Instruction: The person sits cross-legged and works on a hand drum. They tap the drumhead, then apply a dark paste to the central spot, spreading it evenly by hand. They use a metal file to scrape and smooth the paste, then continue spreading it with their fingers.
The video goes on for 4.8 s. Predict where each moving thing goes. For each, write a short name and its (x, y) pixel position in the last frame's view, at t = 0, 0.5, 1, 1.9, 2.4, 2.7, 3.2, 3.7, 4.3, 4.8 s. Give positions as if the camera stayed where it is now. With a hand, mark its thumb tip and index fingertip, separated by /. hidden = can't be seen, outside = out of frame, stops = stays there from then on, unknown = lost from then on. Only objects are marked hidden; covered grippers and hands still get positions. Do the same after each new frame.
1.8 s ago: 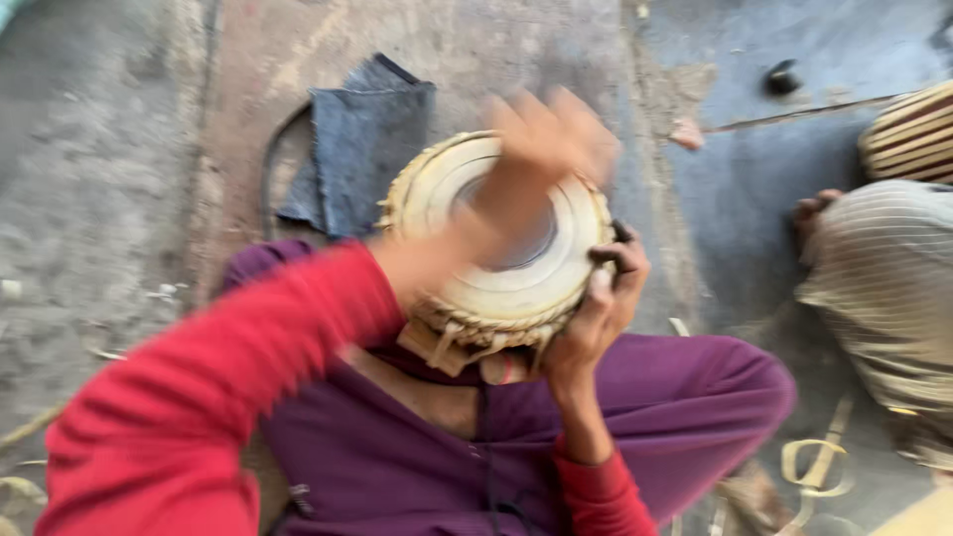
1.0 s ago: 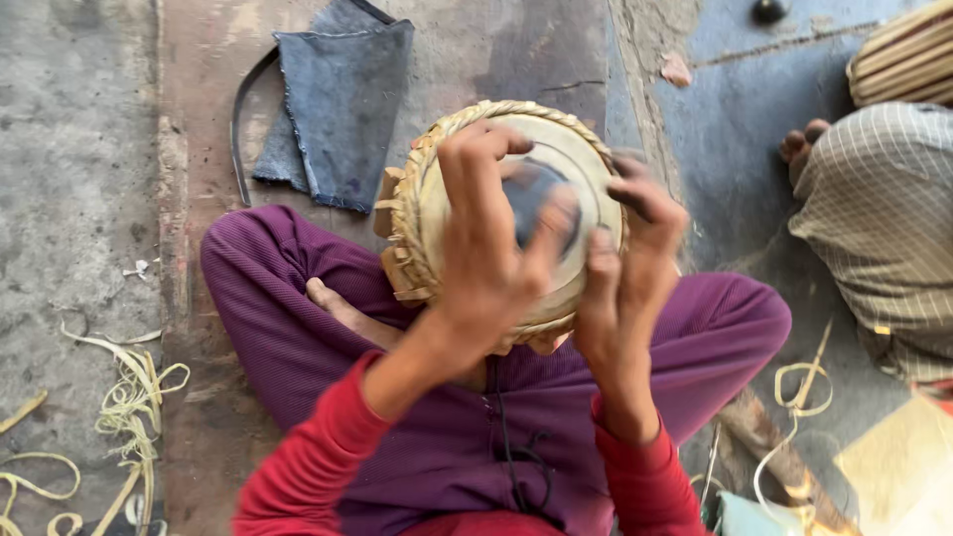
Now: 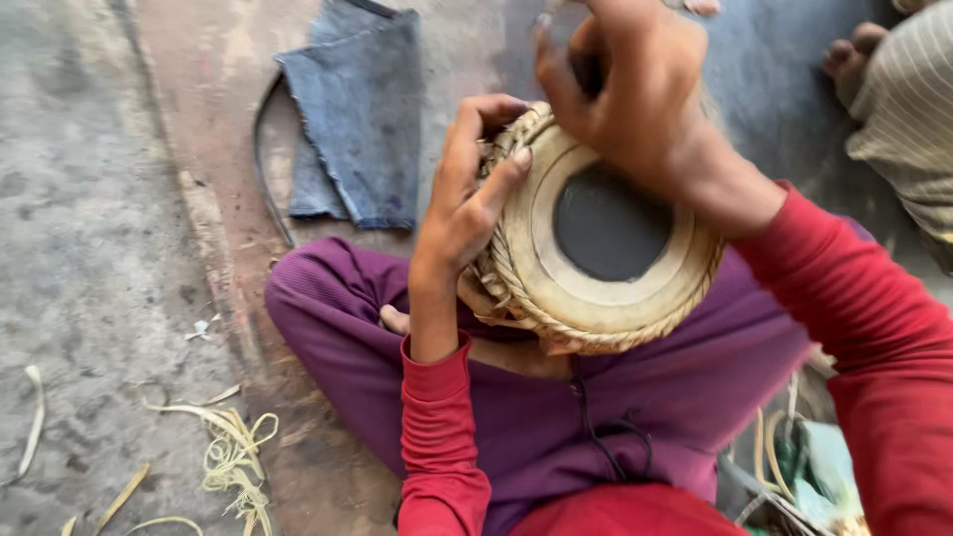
tabla hand drum: (600, 231) (593, 225) (605, 227) (604, 222) (601, 224) (601, 224) (601, 224) (584, 225) (581, 224) (586, 237)
smooth black polishing stone: (587, 67) hidden hidden (549, 406) (557, 406) (552, 403) (712, 361) (692, 212) hidden hidden
left hand: (518, 159)/(512, 113) (508, 169)/(500, 135) (503, 184)/(497, 144) (657, 256)/(594, 172) (712, 408)/(637, 286) (625, 363)/(581, 280) (555, 308)/(480, 249) (633, 267)/(616, 160) (591, 392)/(606, 333) (484, 253)/(466, 200)
right hand: (540, 123)/(542, 77) (511, 229)/(503, 182) unknown

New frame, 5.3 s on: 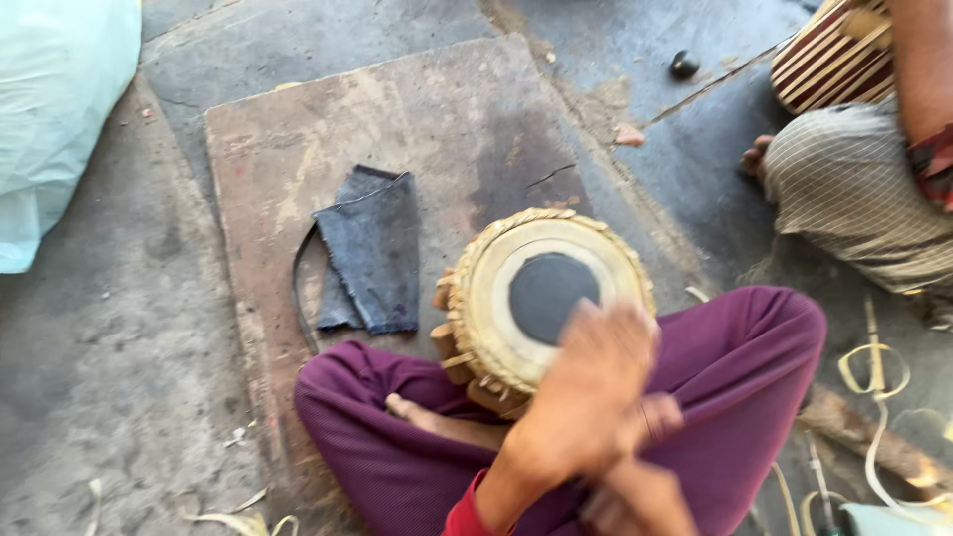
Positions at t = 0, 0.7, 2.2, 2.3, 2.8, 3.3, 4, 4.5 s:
blue denim cloth: (368, 253) (376, 247) (418, 183) stops
left hand: (667, 406)/(643, 324) (363, 269)/(321, 272) (372, 203)/(318, 174) (372, 227)/(323, 205) (369, 242)/(334, 228) (379, 243)/(350, 231) stops
right hand: (589, 461)/(593, 425) (686, 231)/(762, 142) (482, 161)/(483, 110) (482, 170)/(473, 128) (439, 235)/(457, 218) (449, 253)/(473, 235) (440, 240)/(465, 219) (420, 198)/(422, 188)

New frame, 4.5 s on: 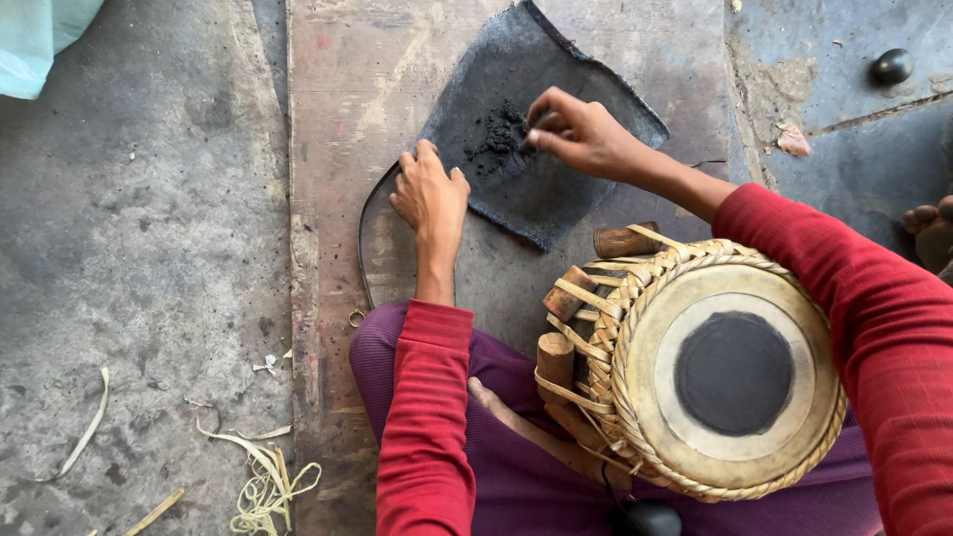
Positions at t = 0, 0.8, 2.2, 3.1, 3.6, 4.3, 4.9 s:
tabla hand drum: (707, 369) (707, 369) (707, 369) (666, 346) (702, 350) (703, 354) (692, 352)
blue denim cloth: (536, 125) (537, 128) (535, 122) (535, 169) stops
left hand: (456, 170)/(429, 151) (454, 160)/(420, 135) (534, 216)/(547, 186) (552, 253)/(574, 251) (617, 257)/(612, 229) (658, 257)/(649, 229) (640, 250)/(636, 225)
right hand: (533, 144)/(535, 131) (548, 162)/(532, 152) (808, 273)/(849, 263) (874, 460)/outside (696, 414)/(708, 360) (720, 451)/(746, 405) (753, 414)/(792, 368)

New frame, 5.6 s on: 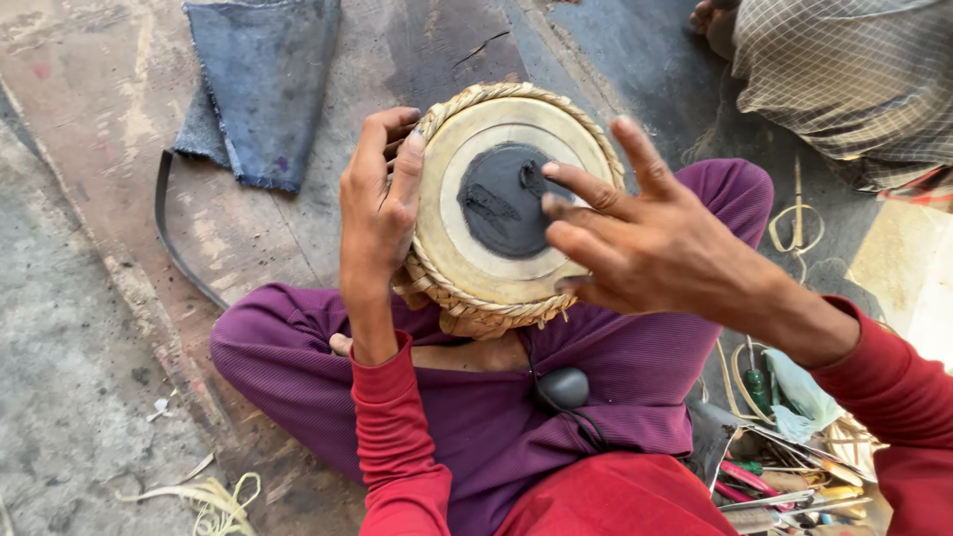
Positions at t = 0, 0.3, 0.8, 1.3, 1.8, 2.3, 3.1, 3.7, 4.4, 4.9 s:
left hand: (413, 137)/(409, 117) (414, 136)/(410, 115) (419, 141)/(410, 116) (428, 146)/(418, 116) (428, 153)/(413, 119) (422, 156)/(414, 128) (423, 157)/(413, 131) (418, 164)/(407, 136) (432, 136)/(386, 92) (440, 154)/(422, 101)
right hand: (562, 263)/(556, 217) (557, 248)/(551, 206) (543, 249)/(541, 183) (530, 243)/(498, 205) (532, 256)/(495, 226) (522, 243)/(487, 209) (565, 274)/(541, 242) (518, 250)/(491, 222) (578, 253)/(563, 226) (549, 233)/(527, 207)

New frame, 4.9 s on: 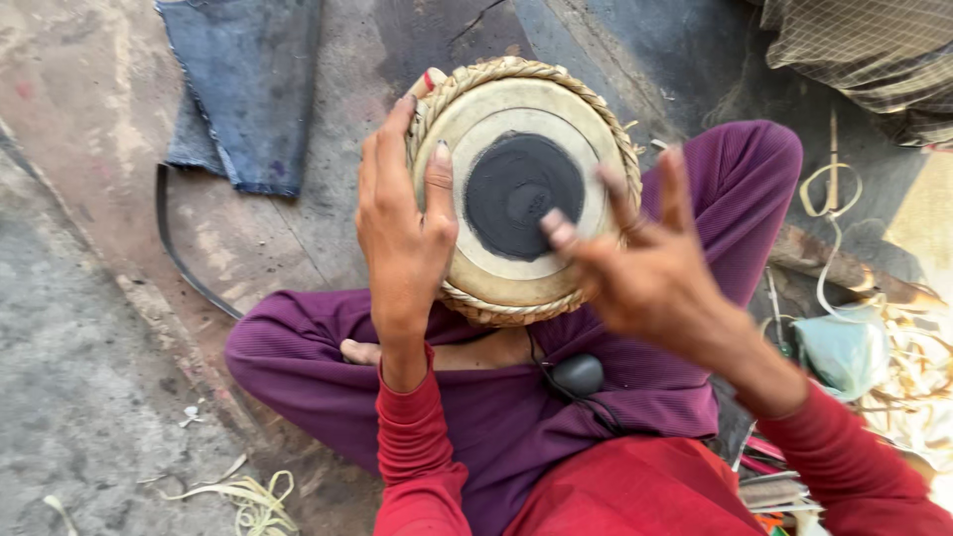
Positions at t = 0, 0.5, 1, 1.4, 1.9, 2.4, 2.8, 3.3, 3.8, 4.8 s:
left hand: (437, 151)/(412, 93) (440, 154)/(409, 102) (437, 158)/(411, 92) (438, 160)/(412, 105) (438, 161)/(409, 106) (440, 162)/(411, 108) (443, 162)/(411, 108) (441, 163)/(410, 114) (434, 166)/(404, 115) (445, 146)/(423, 92)
right hand: (558, 225)/(533, 201) (560, 251)/(537, 217) (555, 256)/(522, 236) (600, 231)/(568, 217) (553, 211)/(522, 193) (576, 258)/(554, 247) (597, 215)/(563, 194) (541, 234)/(506, 212) (544, 255)/(518, 238) (549, 226)/(521, 204)

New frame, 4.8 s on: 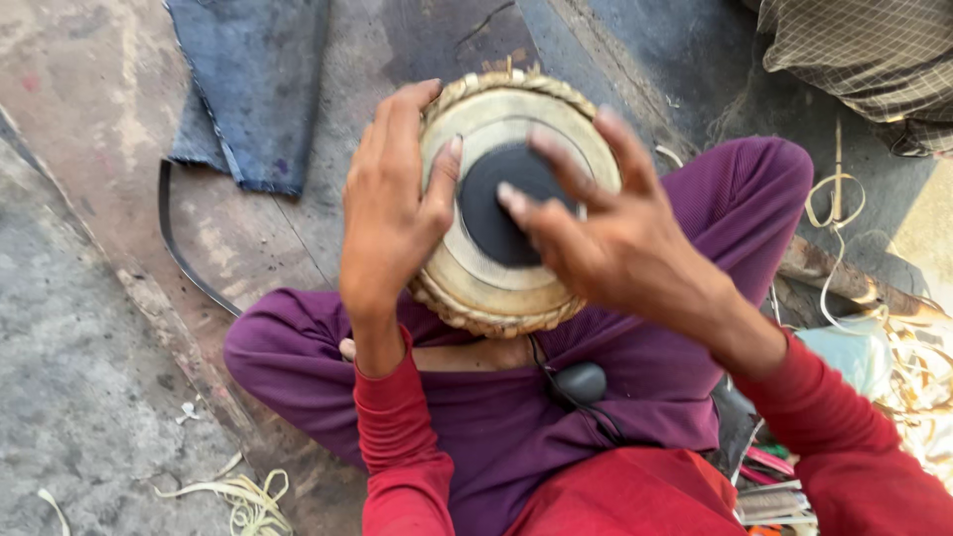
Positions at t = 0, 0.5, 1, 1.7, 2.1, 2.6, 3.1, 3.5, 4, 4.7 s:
left hand: (449, 142)/(427, 87) (451, 150)/(429, 96) (450, 148)/(426, 94) (448, 148)/(428, 96) (449, 152)/(430, 101) (447, 153)/(430, 107) (441, 153)/(426, 106) (389, 161)/(368, 139) (401, 168)/(402, 116) (441, 159)/(428, 108)
right hand: (553, 227)/(525, 204) (565, 237)/(540, 209) (531, 229)/(503, 202) (564, 207)/(537, 172) (544, 242)/(508, 218) (563, 281)/(536, 262) (573, 234)/(584, 195) (585, 311)/(675, 203) (611, 338)/(673, 241) (592, 266)/(558, 233)

